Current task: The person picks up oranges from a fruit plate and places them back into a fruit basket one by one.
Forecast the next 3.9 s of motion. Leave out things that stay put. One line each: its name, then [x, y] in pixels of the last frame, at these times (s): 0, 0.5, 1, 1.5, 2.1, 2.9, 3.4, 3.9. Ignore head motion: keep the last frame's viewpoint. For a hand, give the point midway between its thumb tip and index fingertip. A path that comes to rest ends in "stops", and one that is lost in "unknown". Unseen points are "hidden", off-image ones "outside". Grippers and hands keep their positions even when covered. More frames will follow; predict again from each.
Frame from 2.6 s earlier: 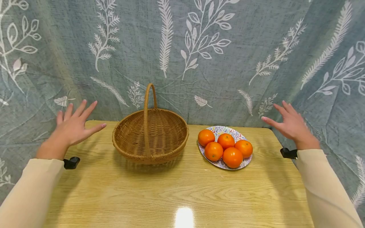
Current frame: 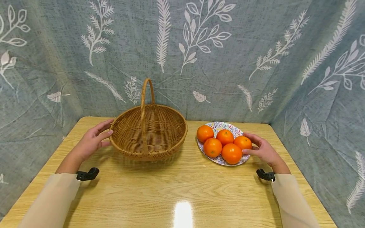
orange: [242, 144] [242, 144] [243, 144] [246, 139] [239, 129] [215, 120] [197, 117] [182, 117]
right hand: [234, 141] [233, 142] [234, 141] [237, 136] [231, 127] [207, 118] [190, 115] [176, 115]

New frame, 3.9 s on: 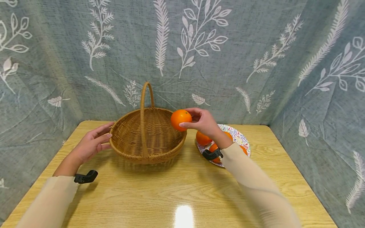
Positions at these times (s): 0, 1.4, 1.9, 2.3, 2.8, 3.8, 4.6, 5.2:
orange: [181, 120] [149, 114] [139, 116] [137, 121] [137, 127] [137, 134] [152, 142] [152, 142]
right hand: [175, 118] [143, 112] [136, 113] [134, 118] [131, 127] [134, 134] [147, 116] [189, 118]

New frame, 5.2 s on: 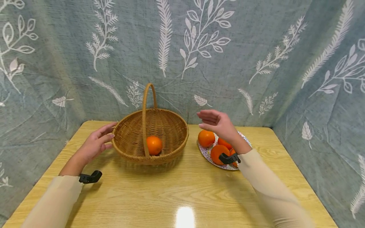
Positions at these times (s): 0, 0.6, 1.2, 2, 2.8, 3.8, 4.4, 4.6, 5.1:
orange: [238, 158] [238, 158] [238, 158] [239, 156] [239, 151] [221, 140] [203, 132] [198, 130] [190, 123]
right hand: [191, 119] [219, 138] [227, 152] [228, 152] [228, 147] [212, 137] [195, 130] [191, 128] [182, 121]

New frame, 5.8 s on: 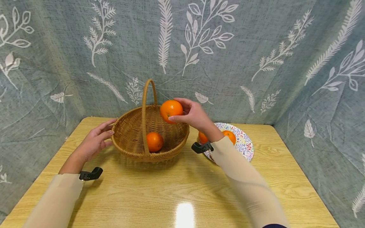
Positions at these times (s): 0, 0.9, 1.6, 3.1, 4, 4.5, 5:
orange: [171, 111] [150, 111] [141, 116] [147, 128] stops
right hand: [165, 108] [144, 108] [137, 113] [141, 124] [169, 109] [198, 114] [217, 126]

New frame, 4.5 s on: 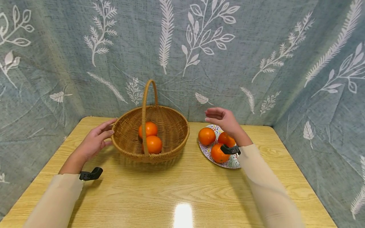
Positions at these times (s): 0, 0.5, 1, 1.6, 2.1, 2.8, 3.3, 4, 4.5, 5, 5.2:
orange: [226, 140] [226, 140] [226, 140] [227, 139] [232, 135] [228, 126] [219, 123] [198, 118] [181, 114] [165, 110] [159, 111]
right hand: [198, 115] [217, 127] [220, 135] [219, 137] [223, 133] [220, 124] [211, 120] [191, 115] [174, 110] [159, 107] [153, 109]

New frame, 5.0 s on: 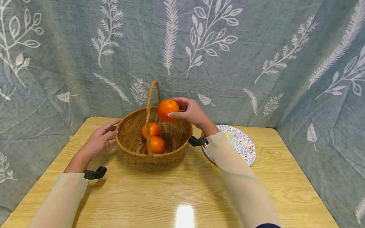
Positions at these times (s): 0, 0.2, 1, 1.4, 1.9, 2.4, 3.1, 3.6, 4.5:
orange: [168, 110] [163, 111] [140, 122] [136, 129] [135, 133] [135, 140] [151, 132] stops
right hand: [162, 108] [157, 109] [135, 120] [131, 127] [130, 131] [129, 133] [143, 127] [171, 120] [214, 135]

